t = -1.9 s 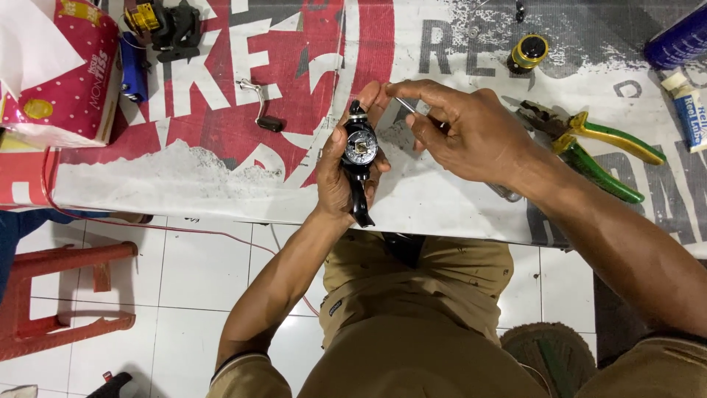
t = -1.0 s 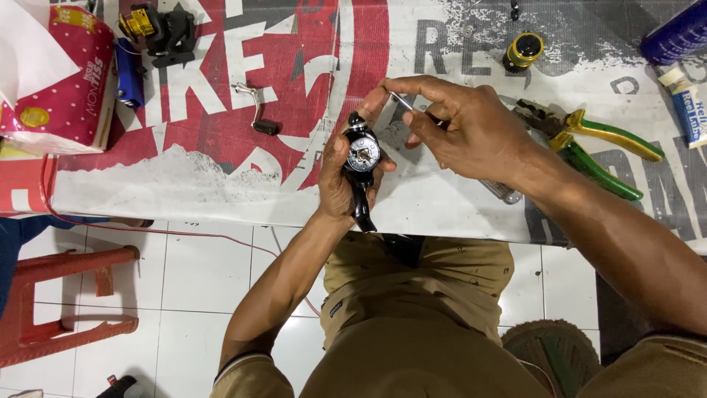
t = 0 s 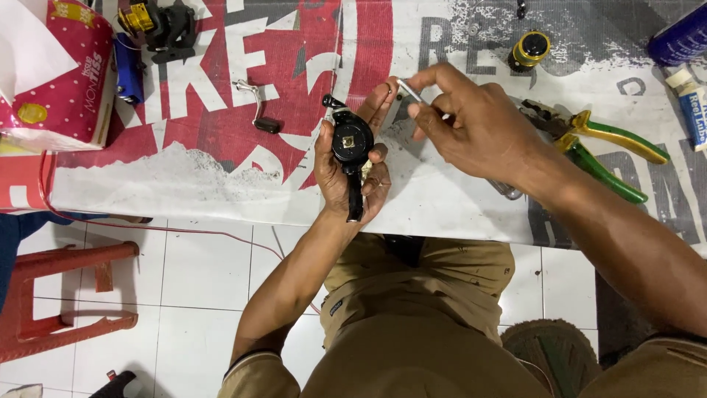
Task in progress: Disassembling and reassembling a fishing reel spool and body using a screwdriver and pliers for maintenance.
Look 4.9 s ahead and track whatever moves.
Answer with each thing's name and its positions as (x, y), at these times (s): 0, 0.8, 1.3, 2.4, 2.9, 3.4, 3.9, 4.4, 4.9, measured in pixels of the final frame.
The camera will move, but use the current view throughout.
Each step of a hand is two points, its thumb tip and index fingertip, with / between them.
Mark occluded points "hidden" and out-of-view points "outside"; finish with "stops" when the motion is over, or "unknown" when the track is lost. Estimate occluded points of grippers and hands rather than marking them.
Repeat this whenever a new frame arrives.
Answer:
black fishing reel body: (351, 150) (353, 151) (361, 156) (361, 145) (376, 135) (378, 135) (382, 134) (382, 130) (357, 124)
screwdriver with clear handle and red collar: (451, 133) (451, 127) (455, 125) (468, 123) (468, 139) (464, 140) (464, 140) (459, 133) (477, 182)
left hand: (324, 125)/(379, 91) (327, 124)/(380, 90) (337, 131)/(382, 94) (340, 117)/(368, 84) (361, 108)/(373, 71) (367, 111)/(371, 72) (372, 114)/(369, 69) (370, 108)/(371, 69) (344, 100)/(360, 85)
right hand: (413, 115)/(407, 91) (429, 118)/(398, 87) (434, 122)/(402, 87) (438, 128)/(395, 92) (441, 143)/(390, 120) (432, 145)/(389, 121) (435, 145)/(401, 124) (429, 135)/(442, 139) (449, 179)/(434, 167)

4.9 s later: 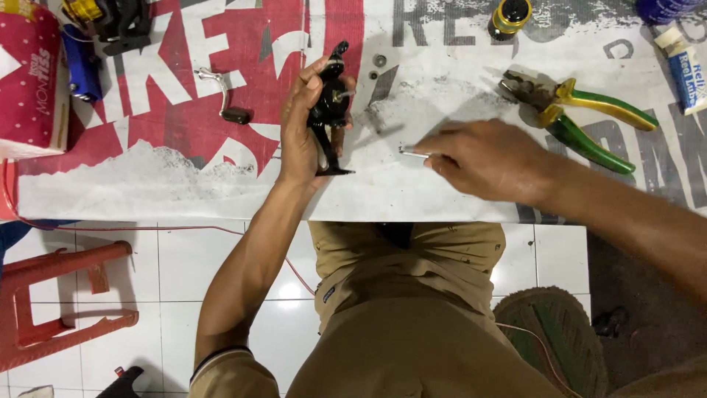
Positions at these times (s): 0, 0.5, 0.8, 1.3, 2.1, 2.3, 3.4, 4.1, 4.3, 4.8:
black fishing reel body: (330, 107) (329, 114) (330, 114) (331, 114) (336, 116) (337, 116) (347, 116) stops
screwdriver with clear handle and red collar: (462, 161) (456, 149) (460, 152) (457, 152) (459, 154) (459, 153) (441, 112) (431, 111) stops
left hand: (312, 82)/(330, 64) (312, 88)/(334, 67) (315, 89)/(338, 70) (316, 89)/(338, 70) (324, 89)/(349, 73) (324, 88)/(348, 75) (330, 92)/(355, 75) (338, 100)/(352, 76) stops
right hand: (432, 160)/(417, 148) (432, 148)/(414, 139) (440, 151)/(421, 145) (439, 153)/(400, 147) (439, 159)/(401, 146) (437, 160)/(400, 146) (418, 119)/(371, 103) (404, 114)/(363, 102) (403, 117)/(363, 101) (406, 119)/(369, 104)

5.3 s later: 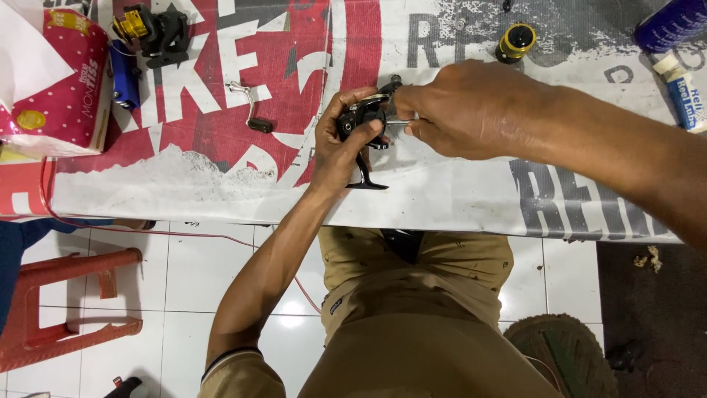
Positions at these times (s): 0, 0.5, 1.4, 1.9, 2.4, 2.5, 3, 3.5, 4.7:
black fishing reel body: (366, 124) (368, 126) (345, 100) (353, 93) (359, 101) (360, 102) (363, 95) (391, 84) (389, 84)
screwdriver with clear handle and red collar: (442, 123) (442, 116) (474, 140) (474, 125) (443, 115) (439, 118) (474, 80) (442, 84) (447, 54)
left hand: (379, 121)/(375, 94) (384, 134)/(375, 90) (354, 85)/(360, 68) (356, 76)/(371, 75) (353, 76)/(372, 75) (343, 72)/(374, 75) (324, 70)/(380, 70) (365, 63)/(390, 57) (351, 50)/(403, 65)
right hand: (415, 129)/(419, 119) (425, 116)/(429, 114) (462, 147)/(444, 129) (449, 124)/(449, 116) (422, 112)/(420, 110) (420, 114)/(424, 116) (444, 89)/(444, 83) (415, 74)/(412, 74) (444, 79)/(419, 29)

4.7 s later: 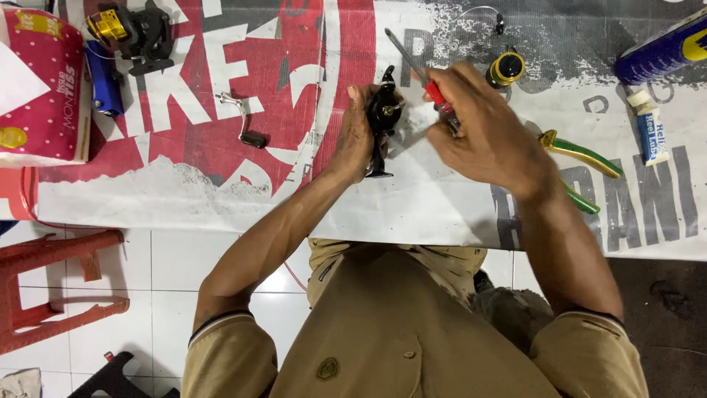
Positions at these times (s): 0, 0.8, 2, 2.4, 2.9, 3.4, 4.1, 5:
screwdriver with clear handle and red collar: (441, 102) (544, 30) (476, 45) (473, 44) (486, 32) outside (445, 16) (443, 18)
left hand: (349, 89)/(397, 92) (382, 116)/(394, 98) (381, 125)/(398, 106) (378, 117)/(394, 83) (378, 118)/(397, 95) (385, 108)/(405, 99) (383, 115)/(398, 103) (379, 110)/(393, 101)
right hand: (436, 125)/(416, 75) (541, 33)/outside (491, 35)/outside (492, 39)/outside (507, 24)/outside outside (446, 12)/outside (443, 22)/outside

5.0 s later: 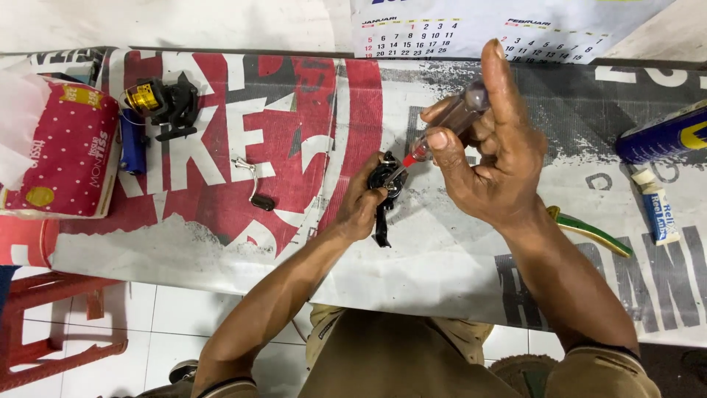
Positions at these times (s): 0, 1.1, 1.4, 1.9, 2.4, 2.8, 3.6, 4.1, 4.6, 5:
black fishing reel body: (384, 189) (379, 182) (368, 176) (348, 169) (354, 171) (361, 176) (373, 172) stops
screwdriver with clear handle and red collar: (436, 133) (418, 178) (481, 158) (443, 154) (445, 156) (445, 158) (437, 170) (427, 172) (407, 175) (480, 193)
left hand: (382, 189)/(395, 179) (383, 187)/(387, 161) (369, 185)/(376, 151) (345, 178)/(351, 144) (355, 180)/(364, 146) (362, 189)/(370, 148) (383, 177)/(372, 138) (376, 173)/(368, 132) (371, 173)/(380, 143) (375, 184)/(384, 151)
right hand: (437, 133)/(492, 61) (409, 182)/(455, 160) (486, 168)/(575, 132) (418, 162)/(397, 149) (407, 166)/(394, 157) (402, 174)/(401, 163) (390, 182)/(389, 177) (385, 176)/(385, 177) (388, 178)/(385, 176) (442, 208)/(444, 205)

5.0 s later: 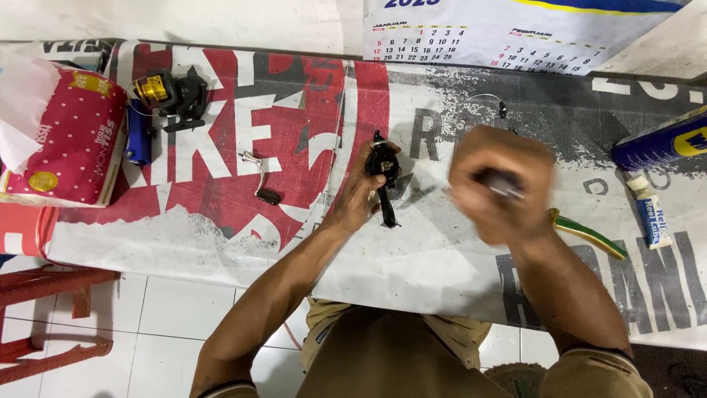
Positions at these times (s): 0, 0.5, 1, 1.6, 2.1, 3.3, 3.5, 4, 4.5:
black fishing reel body: (383, 170) (385, 176) (392, 182) (391, 187) (391, 178) (396, 182) (397, 183) (395, 180) (382, 170)
screwdriver with clear handle and red collar: (495, 182) (469, 229) (472, 218) (485, 147) (509, 197) (472, 200) (470, 201) (520, 201) (421, 173)
left hand: (385, 178)/(394, 148) (376, 163)/(402, 161) (374, 163)/(407, 162) (379, 171)/(416, 154) (380, 163)/(409, 162) (392, 173)/(415, 166) (393, 174)/(417, 167) (384, 167)/(410, 162) (373, 159)/(392, 151)
right hand: (458, 196)/(458, 195) (519, 282)/(471, 263) (516, 263)/(472, 253) (547, 114)/(504, 134) (577, 218)/(522, 218) (503, 219)/(474, 222) (502, 223)/(471, 223) (566, 223)/(531, 221) (411, 181)/(402, 173)

